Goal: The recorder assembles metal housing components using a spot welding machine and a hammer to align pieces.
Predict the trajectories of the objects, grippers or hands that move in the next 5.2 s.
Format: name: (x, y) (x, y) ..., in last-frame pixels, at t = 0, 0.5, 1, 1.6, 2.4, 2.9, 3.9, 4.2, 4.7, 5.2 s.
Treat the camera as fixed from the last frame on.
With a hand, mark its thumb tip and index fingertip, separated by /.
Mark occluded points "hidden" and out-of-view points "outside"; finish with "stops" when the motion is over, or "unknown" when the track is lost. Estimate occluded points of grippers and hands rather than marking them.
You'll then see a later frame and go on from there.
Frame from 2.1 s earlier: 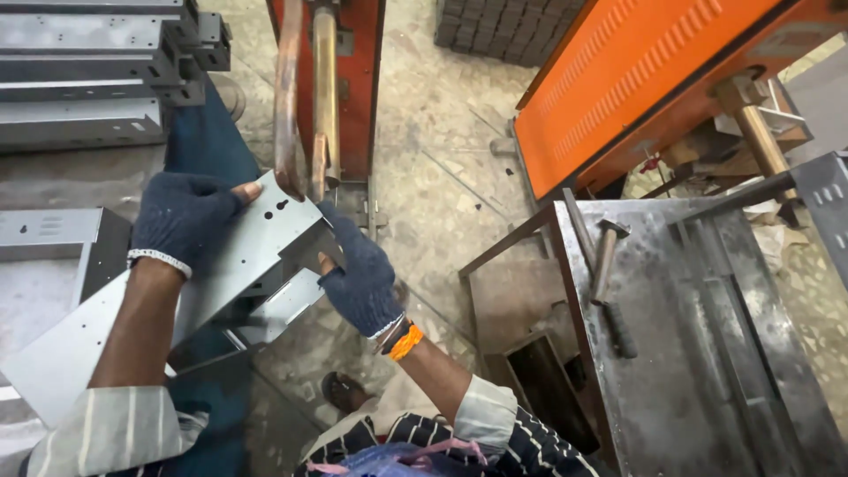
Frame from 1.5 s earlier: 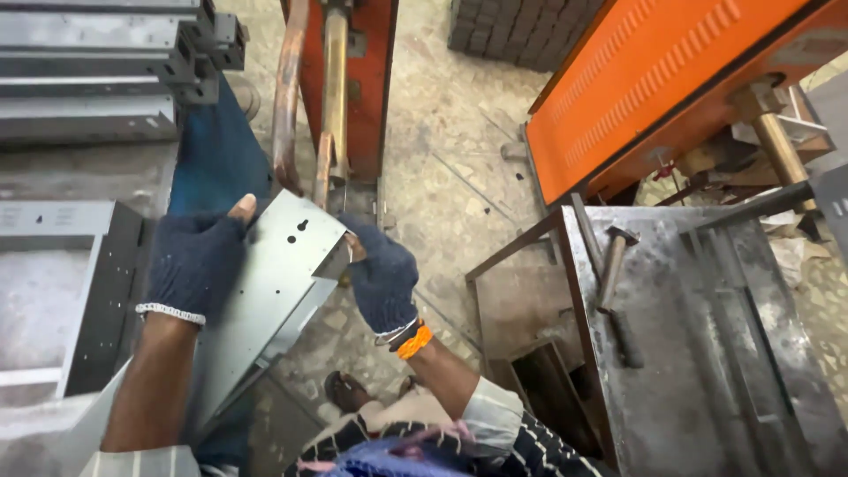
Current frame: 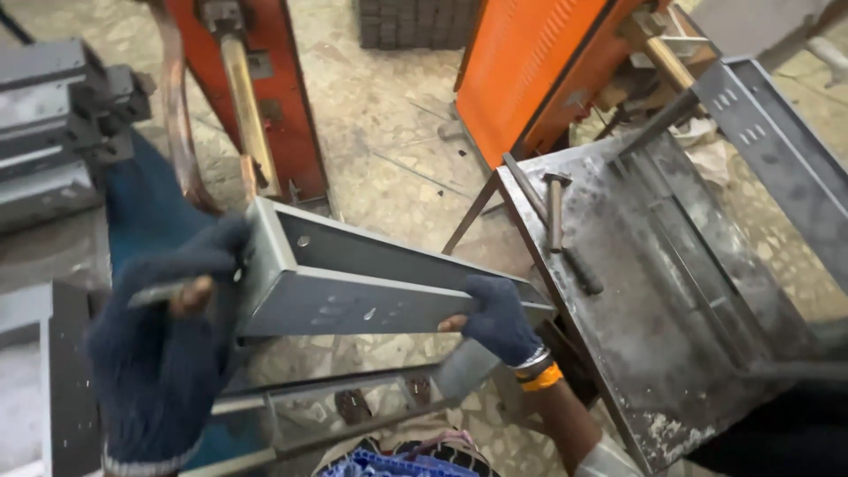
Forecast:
grey sheet metal housing frame: (364, 325) (508, 252) (690, 213) (704, 206) (642, 211) (642, 211) hidden hidden hidden hidden
grey sheet metal housing frame: (46, 371) (46, 371) (46, 371) (46, 371) (46, 371) outside (20, 428) (222, 370) (506, 364) hidden
small flat metal strip: (162, 293) (414, 275) (456, 235) (462, 213) (268, 270) (65, 369) (293, 310) (403, 271) (391, 293) (368, 306)
left hand: (202, 271)/(220, 262) (419, 266)/(429, 247) (456, 246)/(453, 259) (460, 225)/(461, 239) (280, 283)/(287, 299) (75, 382)/(55, 391) (290, 334)/(291, 333) (407, 295)/(401, 290) (406, 307)/(407, 313) (373, 320)/(395, 338)
right hand: (439, 330)/(447, 297) (534, 271)/(566, 257) (648, 166)/(679, 174) (666, 173)/(693, 167) (325, 261)/(316, 241) (245, 352)/(233, 333) (310, 318)/(313, 313) (392, 273)/(371, 279) (412, 277)/(392, 265) (373, 278)/(344, 267)

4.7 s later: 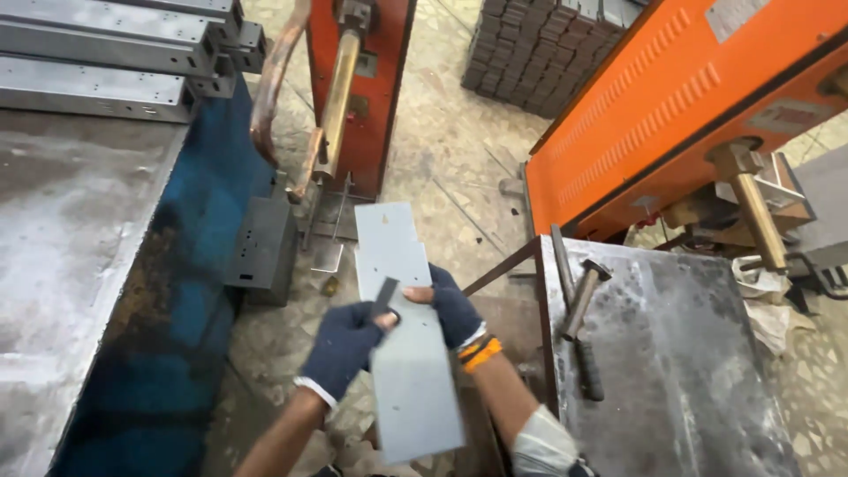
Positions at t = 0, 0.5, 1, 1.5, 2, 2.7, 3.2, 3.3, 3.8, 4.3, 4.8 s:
grey sheet metal housing frame: (404, 331) (366, 309) (329, 281) (304, 253) (290, 254) (279, 247) (294, 246) (297, 250) (314, 251) (284, 247) (294, 248)
small flat metal strip: (384, 298) (356, 299) (336, 269) (335, 293) (234, 216) (241, 196) (253, 187) (255, 188) hidden hidden hidden
left hand: (391, 317)/(390, 324) (355, 313)/(367, 341) (333, 286)/(344, 304) (322, 301)/(337, 316) (237, 222)/(236, 210) (240, 203)/(236, 193) (260, 186)/(264, 172) (261, 184)/(265, 173) (272, 185)/(278, 181) (272, 180)/(281, 173) (272, 179)/(276, 172)
right hand: (410, 292)/(397, 274) (372, 275)/(352, 255) (345, 228)/(353, 199) (325, 274)/(340, 198) (309, 283)/(333, 197) (305, 283)/(332, 197) (304, 283)/(331, 193) (304, 284)/(335, 196) (312, 286)/(335, 197) (291, 268)/(328, 188) (302, 272)/(328, 183)

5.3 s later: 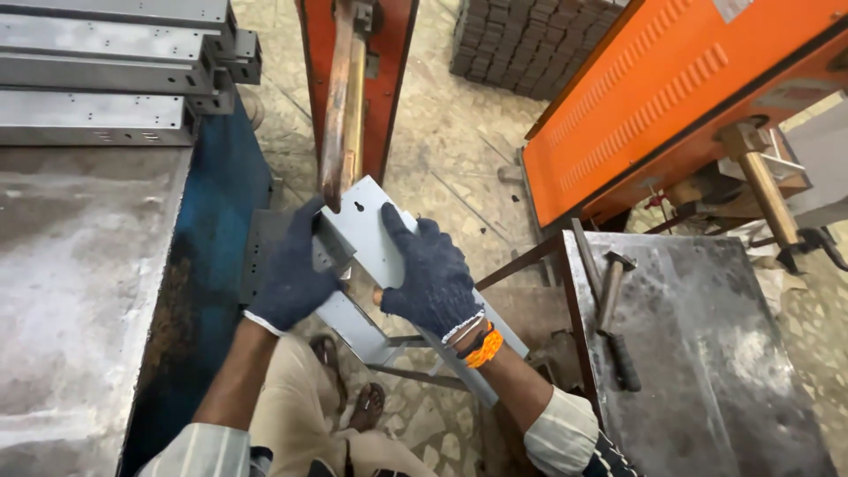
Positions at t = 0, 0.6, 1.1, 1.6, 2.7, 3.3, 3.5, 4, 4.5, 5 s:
grey sheet metal housing frame: (404, 291) (405, 290) (415, 287) (411, 286) (408, 286) (410, 286) (412, 286) (394, 283) stops
left hand: (342, 264)/(324, 202) (365, 240)/(322, 203) (364, 235)/(327, 207) (368, 230)/(328, 203) (363, 232)/(326, 206) (369, 237)/(329, 213) (367, 237)/(331, 214) (354, 226)/(318, 192) stops
right hand: (377, 303)/(390, 205) (376, 296)/(391, 210) (376, 292)/(394, 211) (371, 293)/(391, 211) (371, 294)/(391, 212) (373, 294)/(393, 211) (373, 294)/(392, 213) (355, 282)/(381, 205) stops

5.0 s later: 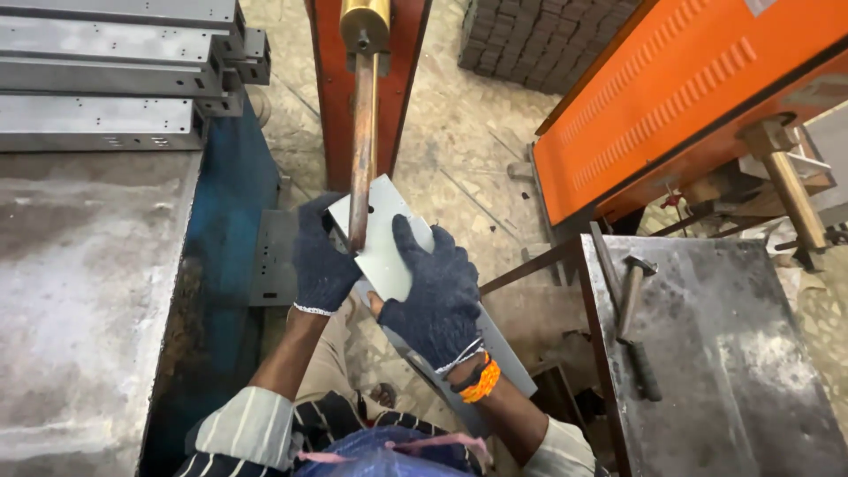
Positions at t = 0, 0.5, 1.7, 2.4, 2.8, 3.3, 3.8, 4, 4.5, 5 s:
grey sheet metal housing frame: (417, 294) (425, 295) (457, 274) (453, 273) (456, 278) (438, 310) (426, 317) (414, 330) (425, 391) (453, 429)
small flat metal strip: hidden hidden (377, 262) (375, 262) (376, 263) (371, 255) (368, 256) (365, 262) (361, 329) (377, 351)
left hand: (380, 235)/(338, 200) (381, 255)/(342, 202) (404, 266)/(350, 239) (406, 265)/(350, 233) (406, 267)/(351, 233) (399, 270)/(357, 216) (391, 274)/(362, 219) (383, 275)/(362, 220) (377, 347)/(362, 286) (360, 353)/(377, 326)
right hand: (371, 299)/(404, 217) (382, 296)/(406, 216) (424, 296)/(415, 223) (425, 299)/(413, 225) (427, 301)/(416, 226) (411, 314)/(424, 235) (397, 319)/(429, 235) (384, 315)/(432, 237) (397, 387)/(454, 303) (411, 430)/(464, 347)

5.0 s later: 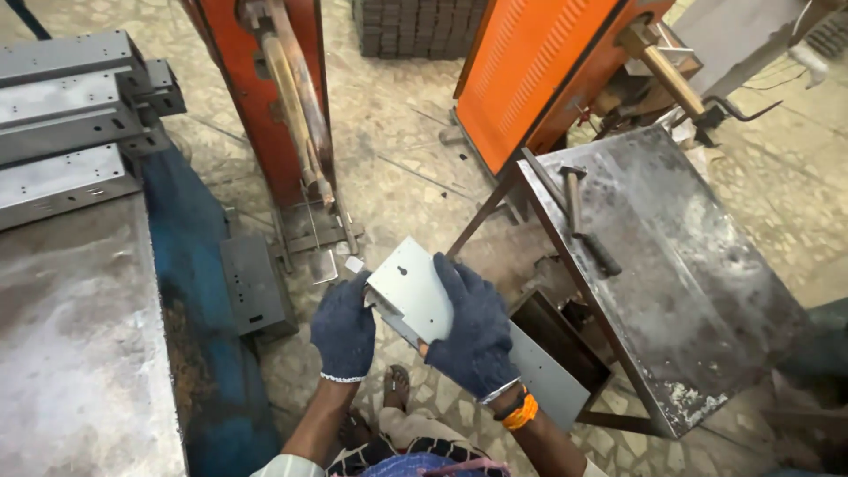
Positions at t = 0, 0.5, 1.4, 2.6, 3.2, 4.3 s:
grey sheet metal housing frame: (457, 331) (451, 315) (432, 307) (382, 312) (385, 313) (340, 368)
small flat metal strip: (375, 297) (332, 270) (357, 252) hidden hidden (278, 276)
left hand: (361, 304)/(369, 274) (319, 289)/(324, 300) (348, 268)/(353, 276) (409, 266)/(402, 256) (367, 267)/(349, 255) (266, 297)/(271, 305)
right hand: (423, 342)/(444, 255) (468, 349)/(502, 237) (537, 309)/(537, 215) (425, 302)/(418, 282) (408, 289)/(426, 291) (405, 261)/(386, 249)

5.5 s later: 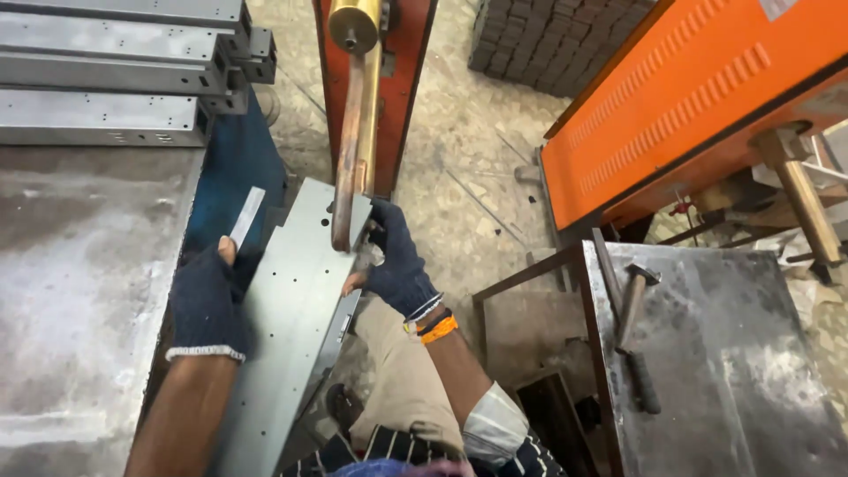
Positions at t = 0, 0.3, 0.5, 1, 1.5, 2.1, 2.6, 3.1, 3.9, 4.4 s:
grey sheet metal housing frame: (285, 338) (288, 322) (291, 320) (290, 315) (297, 316) (293, 316) (295, 320) stops
small flat metal strip: (245, 220) (261, 236) (298, 292) (389, 269) (391, 227) (374, 209) hidden hidden (382, 212) (380, 208)
left hand: (223, 238)/(234, 242) (239, 258)/(260, 265) (270, 297)/(278, 301) (286, 269)/(257, 214) (318, 258)/(291, 204) (313, 258)/(295, 215) (319, 260)/(296, 212) (320, 258)/(303, 213) (325, 259)/(304, 216) (323, 258)/(301, 221)
right hand: (339, 292)/(365, 202) (338, 297)/(371, 208) (359, 281)/(388, 240) (406, 278)/(408, 261) (403, 238)/(396, 221) (390, 224)/(377, 197) (371, 204)/(358, 196) (371, 203)/(357, 201) (381, 216)/(371, 201) (378, 212)/(365, 195)

